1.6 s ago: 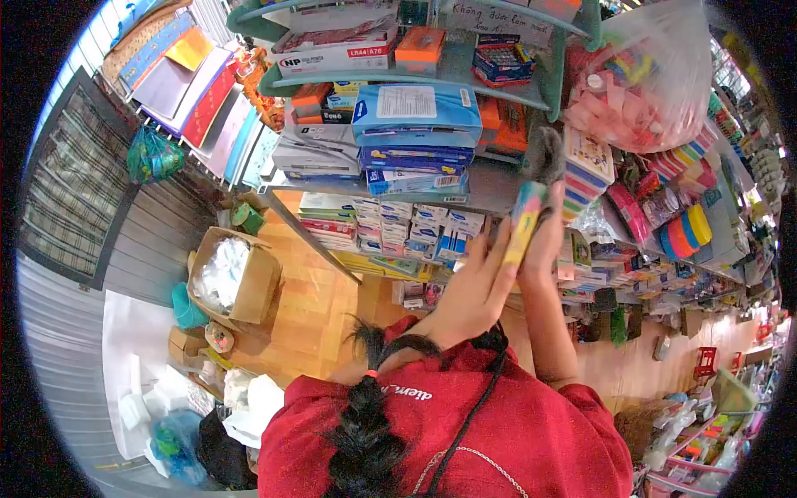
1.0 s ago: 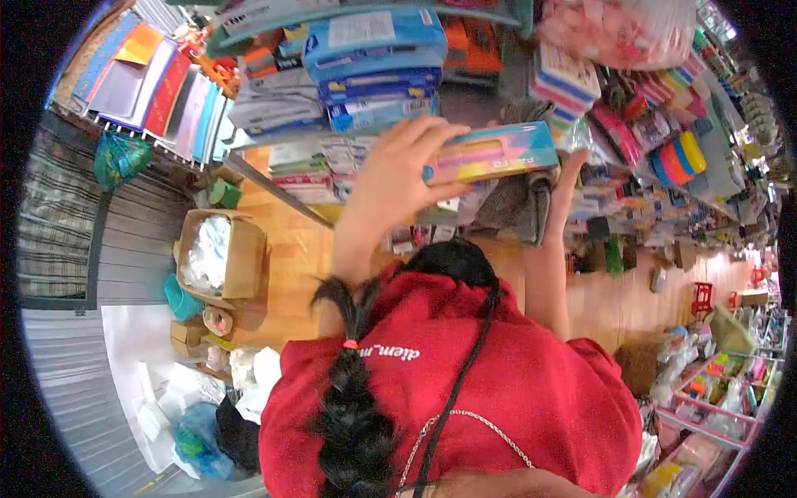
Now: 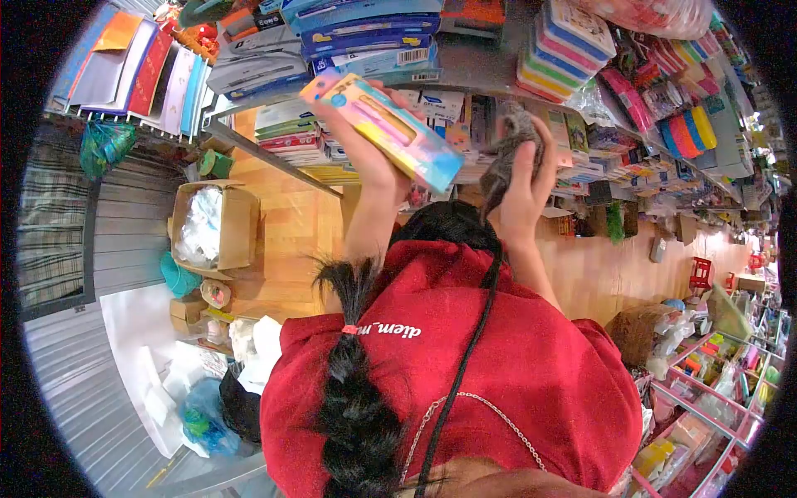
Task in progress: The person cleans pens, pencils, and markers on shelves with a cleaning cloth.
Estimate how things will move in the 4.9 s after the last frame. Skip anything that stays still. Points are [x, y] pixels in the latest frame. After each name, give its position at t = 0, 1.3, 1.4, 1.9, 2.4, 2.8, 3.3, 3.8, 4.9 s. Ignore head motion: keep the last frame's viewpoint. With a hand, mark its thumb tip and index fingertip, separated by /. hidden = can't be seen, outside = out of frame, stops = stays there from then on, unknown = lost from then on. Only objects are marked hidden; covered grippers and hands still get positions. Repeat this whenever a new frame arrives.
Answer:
colorful pastel pen box: [386, 129] [403, 125] [425, 134] [426, 132] [431, 140] [447, 166] [419, 132] [401, 138] [493, 184]
gray cleaning cloth: [508, 152] [426, 205] [430, 174] [421, 188] [440, 194] [488, 97] [410, 202] [528, 172] [528, 110]
left hand: [314, 107]/[379, 81] [343, 88]/[438, 65] [376, 90]/[460, 76] [376, 86]/[461, 82] [385, 85]/[457, 80] [422, 102]/[471, 113] [382, 84]/[453, 89] [359, 79]/[435, 74] [496, 139]/[505, 146]
right hand: [525, 143]/[525, 119] [427, 224]/[434, 217] [431, 188]/[437, 181] [428, 195]/[433, 188] [424, 189]/[431, 182] [462, 81]/[478, 62] [428, 224]/[423, 214] [537, 141]/[531, 130] [533, 95]/[538, 97]

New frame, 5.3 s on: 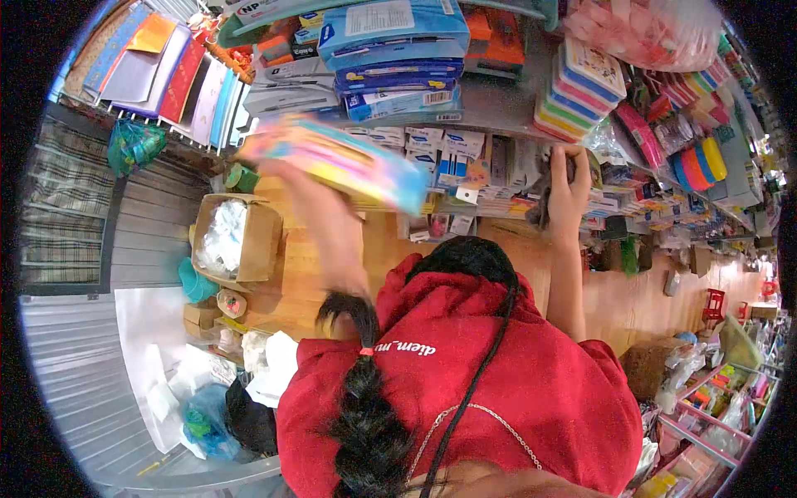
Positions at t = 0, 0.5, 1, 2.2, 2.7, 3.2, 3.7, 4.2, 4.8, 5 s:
colorful pastel pen box: [339, 162] [290, 71] [304, 85] stops
gray cleaning cloth: [548, 197] [574, 213] [573, 232] [619, 257] [625, 261] [626, 271] [632, 278] [629, 277] [612, 266] [600, 263]
white Fasgel pen box: [462, 143] [462, 143] [462, 143] [462, 143] [461, 140] [461, 137] [461, 138] [457, 148] [425, 178] [410, 187]
left hand: [261, 166]/[300, 128] [249, 68]/[263, 76] [264, 71]/[248, 98] [487, 171]/[482, 165] [512, 174]/[496, 150] [488, 148]/[445, 138] [492, 149]/[451, 137] [483, 167]/[441, 156] [421, 215]/[391, 213] [407, 226]/[384, 219]
right hand: [558, 150]/[556, 150] [603, 180]/[596, 178] [599, 198]/[593, 198] [648, 229]/[642, 223] [652, 232]/[644, 230] [649, 239]/[642, 236] [655, 248]/[648, 245] [651, 246]/[644, 243] [633, 232]/[625, 229] [620, 225]/[609, 220]

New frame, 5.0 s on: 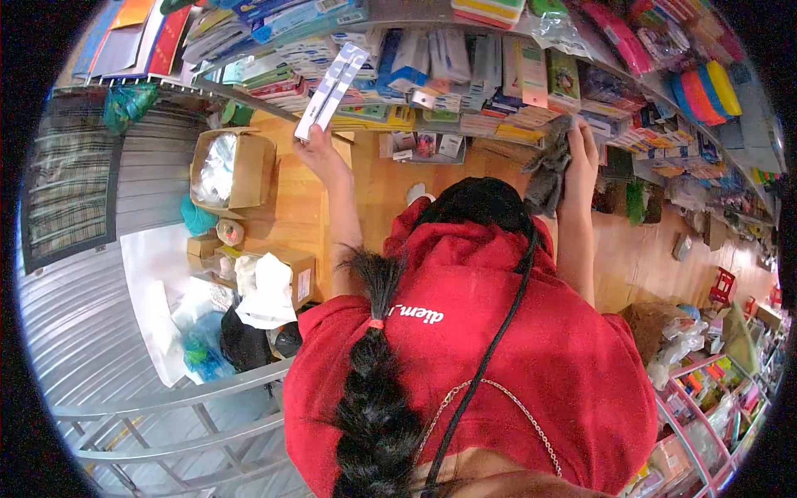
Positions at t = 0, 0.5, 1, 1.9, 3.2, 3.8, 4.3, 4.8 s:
gray cleaning cloth: [548, 168] [464, 120] [496, 123] [338, 40] [377, 75] [395, 61] [382, 53] [368, 50]
white Fasgel pen box: [330, 91] [340, 93] [331, 113] [379, 112] [360, 121] [364, 121] [371, 110] [368, 107]
left hand: [313, 125]/[301, 123] [317, 123]/[310, 120] [278, 101]/[318, 74] [338, 55]/[376, 53] [328, 57]/[379, 76] [321, 60]/[381, 77] [338, 55]/[373, 65] [320, 48]/[360, 47]
right hand: [573, 122]/[561, 117] [461, 85]/[462, 90] [513, 86]/[496, 89] [343, 27]/outside [348, 42]/[362, 49] [394, 28]/[396, 33] [376, 31]/[385, 35] [370, 61]/[383, 25]

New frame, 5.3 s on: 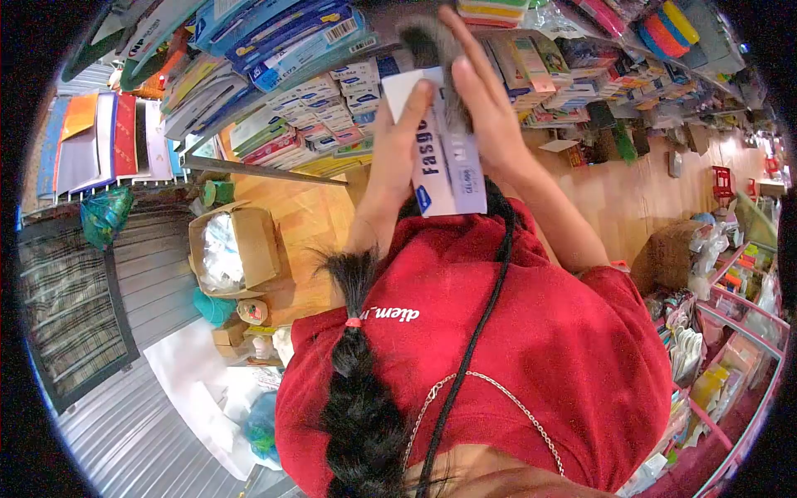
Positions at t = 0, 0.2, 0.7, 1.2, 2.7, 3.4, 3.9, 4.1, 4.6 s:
gray cleaning cloth: [438, 60] [430, 104] [430, 108] [442, 131] [450, 99] [532, 78] [506, 69] [525, 59] [474, 55]
white Fasgel pen box: [438, 144] [393, 120] [393, 114] [373, 103] [374, 62] [419, 60] [405, 71] [416, 67] [448, 87]
left hand: [420, 85]/[424, 76] [373, 63]/[388, 56] [362, 52]/[367, 50] [309, 64]/[342, 50] [305, 21]/[330, 12] [302, 52]/[353, 13] [313, 53]/[357, 27] [321, 43]/[379, 24] [384, 38]/[409, 31]
right hand: [458, 65]/[449, 21] [439, 105]/[439, 50] [434, 115]/[446, 54] [454, 126]/[426, 81] [445, 114]/[448, 42] [533, 122]/[550, 40] [508, 114]/[508, 59] [580, 68]/[521, 66] [453, 66]/[462, 29]

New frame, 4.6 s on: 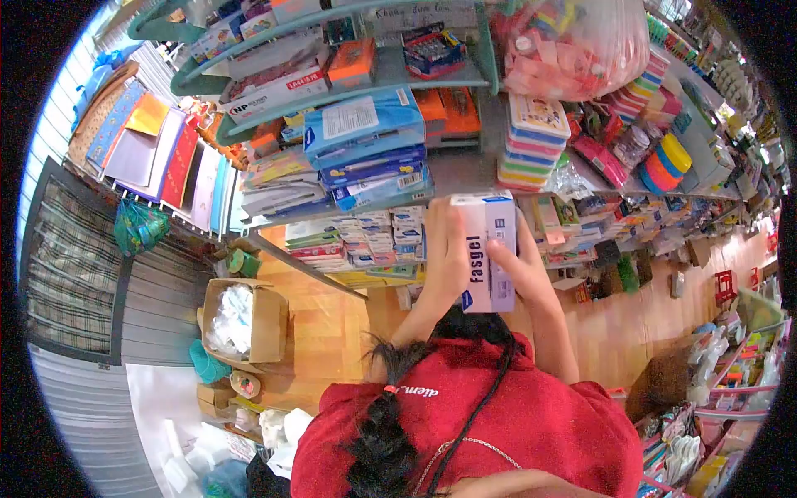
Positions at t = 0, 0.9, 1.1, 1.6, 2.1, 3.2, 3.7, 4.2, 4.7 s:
gray cleaning cloth: [505, 231] [462, 219] [439, 228] [457, 195] [447, 208] hidden [467, 220] [471, 225] [507, 260]
white Fasgel pen box: [484, 253] [502, 241] [531, 223] [481, 266] [479, 263] [493, 252] [501, 241] [487, 274] [528, 219]
left hand: [451, 212]/[464, 202] [442, 233]/[457, 223] [439, 235]/[441, 211] [441, 224]/[448, 190] [442, 232]/[457, 221] [467, 243]/[470, 231] [476, 251]/[467, 220] [484, 249]/[478, 199] [519, 314]/[530, 271]
right hand: [491, 240]/[500, 205] [541, 229]/[505, 216] [557, 212]/[537, 199] [496, 242]/[498, 220] [491, 239]/[500, 213] [506, 228]/[512, 210] [517, 220]/[516, 206] [504, 238]/[492, 213] [565, 213]/[525, 198]

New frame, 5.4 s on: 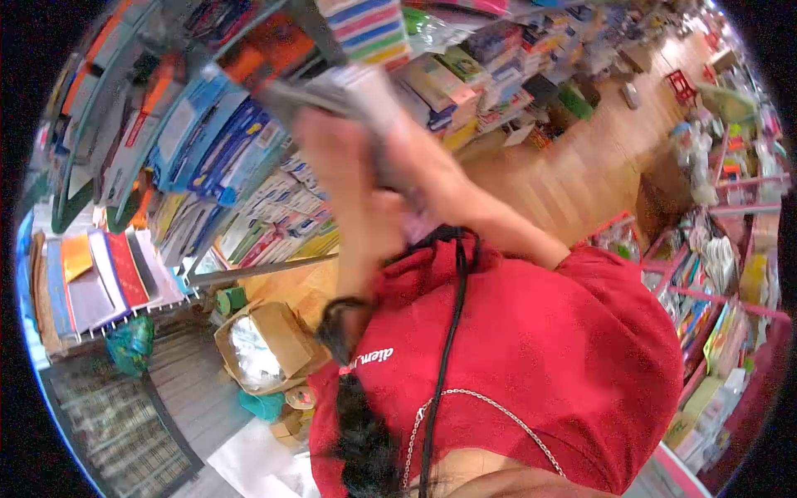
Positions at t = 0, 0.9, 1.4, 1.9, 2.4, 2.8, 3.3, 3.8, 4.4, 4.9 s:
gray cleaning cloth: [336, 118] [419, 130] [471, 129] [515, 142] [452, 144] [268, 236] [185, 305] [100, 264] [246, 65] [264, 72]
white Fasgel pen box: [380, 131] [440, 139] [477, 128] [502, 140] [485, 195] [339, 229] [144, 143] [155, 124] stops
left hand: [399, 186]/[337, 111] [425, 188]/[399, 119] [506, 193]/[468, 129] [552, 195]/[528, 141] [488, 192]/[488, 147] [228, 248]/[249, 235] [157, 333]/[172, 318] [95, 315]/[107, 269] unknown
right hand: [391, 138]/[365, 114] [448, 122]/[438, 87] [489, 128]/[458, 94] [517, 135]/[474, 133] [476, 148]/[438, 158] [332, 223]/[304, 196] [164, 153]/[123, 136] [130, 252]/[90, 213] [243, 81]/[259, 32] [258, 85]/[277, 39]

